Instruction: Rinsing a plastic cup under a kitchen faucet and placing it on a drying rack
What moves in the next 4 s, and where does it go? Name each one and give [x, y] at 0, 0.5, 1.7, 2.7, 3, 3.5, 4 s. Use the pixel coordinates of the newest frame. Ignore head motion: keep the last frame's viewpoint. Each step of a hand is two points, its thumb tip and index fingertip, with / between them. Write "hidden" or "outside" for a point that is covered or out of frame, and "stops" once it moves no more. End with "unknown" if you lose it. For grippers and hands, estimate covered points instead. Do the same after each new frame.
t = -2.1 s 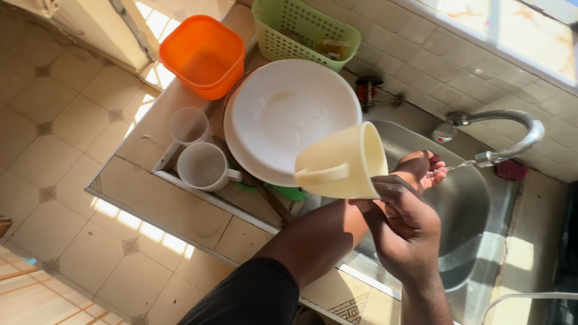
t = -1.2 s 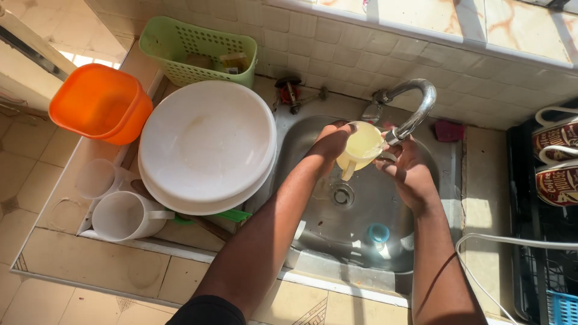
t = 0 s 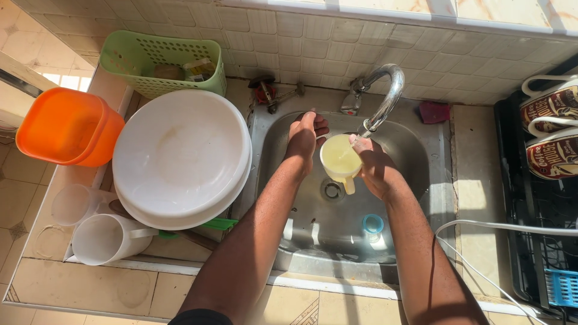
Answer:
pale yellow plastic mug: [341, 159] [340, 164] [346, 159] [345, 152] [357, 162] [331, 152] [323, 135]
left hand: [314, 110]/[322, 119] [324, 118]/[326, 124] [329, 122]/[330, 128] [358, 120]/[340, 129] [377, 147]/[352, 140] [338, 123]/[324, 133] [326, 107]/[318, 127]
right hand: [348, 138]/[344, 148] [342, 144]/[340, 154] [358, 139]/[354, 144] [367, 127]/[354, 149] [373, 140]/[365, 146] [338, 140]/[336, 121] [327, 151]/[324, 133]

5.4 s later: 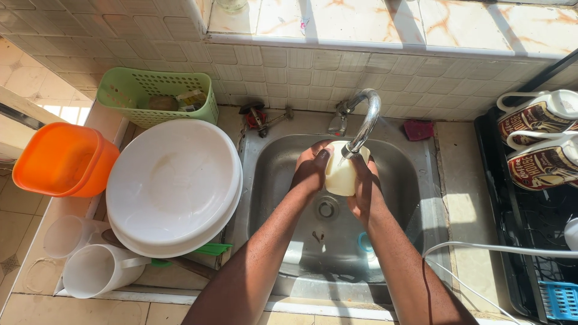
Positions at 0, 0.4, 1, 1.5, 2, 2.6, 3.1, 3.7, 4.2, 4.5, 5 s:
pale yellow plastic mug: [342, 168] [344, 163] [341, 159] [331, 162] [329, 158] [325, 153] [314, 143] [334, 154] [331, 158] [324, 156] [324, 154]
left hand: [331, 148]/[339, 142] [326, 142]/[333, 138] [318, 149]/[331, 147] [332, 146]/[315, 141] [316, 134]/[310, 134] [313, 145]/[330, 152] [293, 135]/[321, 139] [324, 128]/[337, 135] [330, 137]/[334, 137] [327, 134]/[333, 137] [323, 129]/[332, 136]
right hand: [348, 147]/[350, 153] [351, 141]/[343, 147] [346, 146]/[351, 152] [350, 157]/[354, 141] [325, 154]/[337, 137] [321, 166]/[319, 150] [311, 176]/[310, 161] [351, 153]/[355, 136] [347, 169]/[335, 166] [342, 168]/[330, 172] [344, 164]/[332, 173]

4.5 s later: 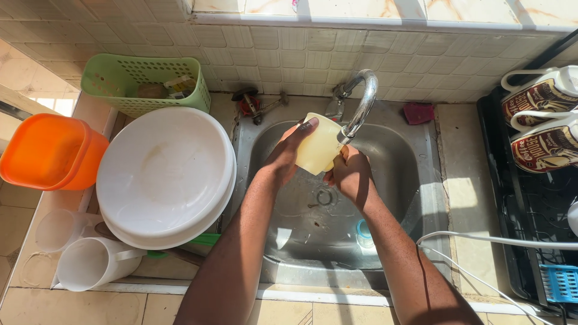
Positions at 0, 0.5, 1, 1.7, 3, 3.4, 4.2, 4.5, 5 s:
pale yellow plastic mug: [319, 144] [320, 142] [316, 138] [317, 140] [317, 158] [320, 167] [319, 174] [314, 177] [314, 173]
left hand: [320, 121]/[328, 124] [316, 116]/[327, 124] [294, 129]/[304, 135] [332, 120]/[315, 122] [287, 120]/[298, 126] [280, 120]/[290, 125] [303, 132]/[309, 137] stops
right hand: [338, 157]/[326, 161] [341, 152]/[329, 162] [336, 146]/[336, 139] [323, 146]/[332, 141] [336, 148]/[328, 146] [334, 159]/[328, 154] [332, 170]/[323, 154] [328, 170]/[317, 153] [332, 170]/[320, 151]

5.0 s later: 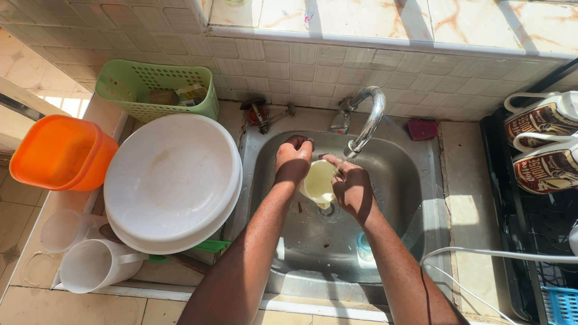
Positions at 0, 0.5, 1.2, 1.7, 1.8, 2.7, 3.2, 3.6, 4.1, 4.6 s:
pale yellow plastic mug: [319, 181] [319, 185] [321, 189] [324, 188] [326, 187] [317, 172] [326, 165] [327, 165] [341, 160] [347, 155]
left hand: [311, 145]/[314, 148] [314, 145]/[317, 147] [315, 145]/[317, 147] [317, 147]/[318, 146] [316, 149]/[318, 146] [329, 152]/[318, 153] [311, 145]/[321, 154] [313, 146]/[322, 151] [351, 156]/[342, 144] [349, 160]/[336, 128]
right hand: [337, 180]/[325, 160] [333, 182]/[324, 165] [334, 185]/[321, 171] [345, 182]/[333, 177] [345, 181]/[334, 177] [335, 167]/[333, 156] [346, 149]/[341, 147] [342, 149]/[342, 147] [360, 145]/[355, 139] [374, 139]/[366, 145]

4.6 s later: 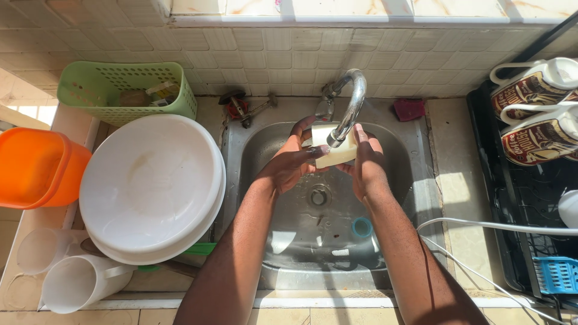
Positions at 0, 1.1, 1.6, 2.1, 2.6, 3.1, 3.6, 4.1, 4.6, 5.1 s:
pale yellow plastic mug: [333, 144] [342, 151] [484, 188] outside [562, 189] stops
white ribbed plastic mug: [570, 209] [570, 209] [570, 209] [570, 209] [570, 209] outside outside outside outside outside
left hand: [333, 151]/[319, 118] [307, 135]/[319, 147] [324, 143]/[334, 152] [329, 149]/[338, 159] [332, 149]/[340, 158] [332, 151]/[339, 159] [334, 153]/[340, 161] [334, 152]/[340, 160] [336, 152]/[339, 161] [317, 155]/[320, 158]
right hand: [358, 127]/[351, 133] [338, 148]/[356, 138] [487, 191]/[535, 187] [574, 216]/outside [565, 205]/outside outside outside outside outside [456, 215]/[454, 207]

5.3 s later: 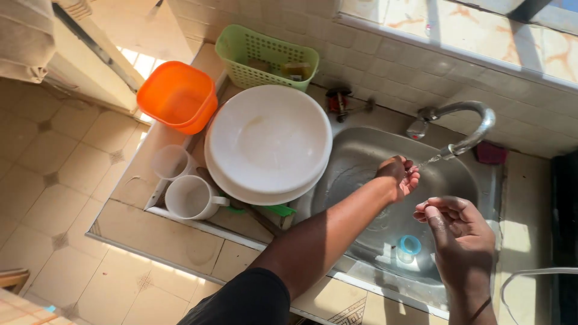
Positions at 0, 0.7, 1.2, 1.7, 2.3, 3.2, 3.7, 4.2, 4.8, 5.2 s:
white plastic mug: [191, 197] [197, 199] [206, 205] [392, 185] [404, 158] [415, 169] [405, 154] [404, 162] [402, 165] [408, 155]
left hand: [403, 163]/[410, 165] [388, 156]/[392, 160] [374, 154]/[376, 163] [390, 146]/[391, 148] [433, 143]/[405, 139] [450, 159]/[436, 141] [412, 135]/[404, 141] [414, 140]/[410, 152] [415, 138]/[403, 145] [431, 148]/[424, 142]
right hand: [432, 208]/[430, 204] [220, 233]/[199, 222] [217, 219]/[206, 221] [426, 183]/[422, 191] [427, 138]/[419, 145] [463, 141]/[442, 149] [417, 144]/[424, 145] [430, 166]/[431, 154] [438, 138]/[416, 144] [433, 153]/[435, 146]

